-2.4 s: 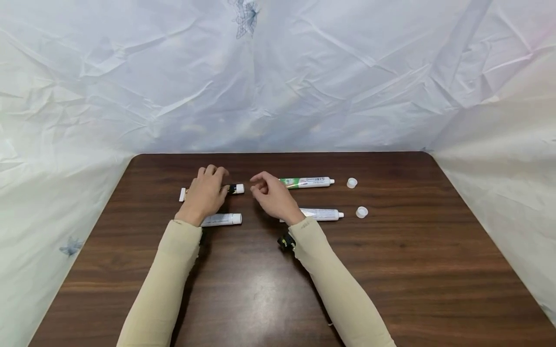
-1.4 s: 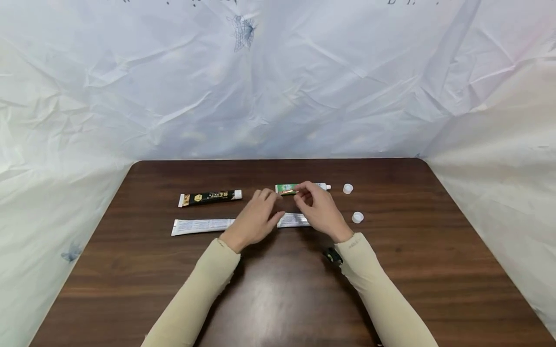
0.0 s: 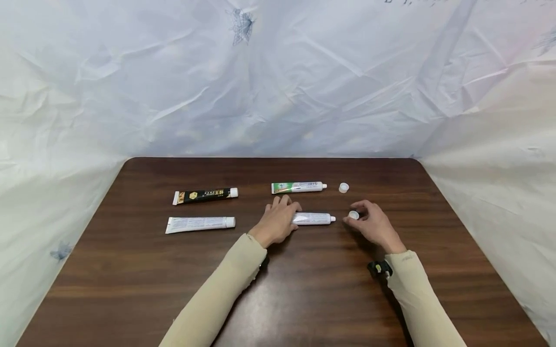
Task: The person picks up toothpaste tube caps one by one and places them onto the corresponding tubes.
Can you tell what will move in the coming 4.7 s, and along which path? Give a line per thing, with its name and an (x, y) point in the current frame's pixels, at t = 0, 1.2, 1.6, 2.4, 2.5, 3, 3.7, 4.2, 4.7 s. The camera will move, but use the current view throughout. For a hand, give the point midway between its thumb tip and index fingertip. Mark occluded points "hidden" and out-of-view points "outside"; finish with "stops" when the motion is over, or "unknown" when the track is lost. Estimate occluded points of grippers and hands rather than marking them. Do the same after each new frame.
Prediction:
white toothpaste cap: (354, 215) (348, 216) (344, 221) (345, 219) (346, 219) (342, 219) stops
right hand: (351, 214) (346, 216) (344, 220) (345, 221) (345, 221) (340, 221) stops

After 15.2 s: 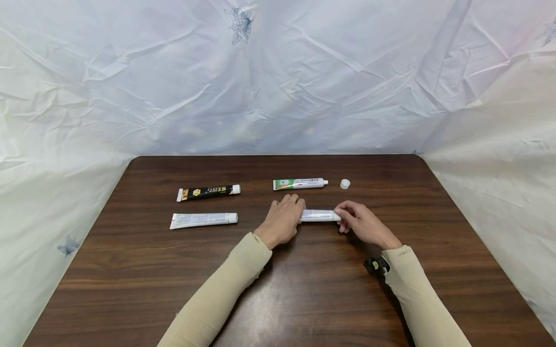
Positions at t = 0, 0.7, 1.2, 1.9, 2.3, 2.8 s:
left hand: (303, 216) (299, 220) (304, 214) (300, 183) stops
right hand: (339, 214) (337, 215) (339, 212) (347, 179) stops

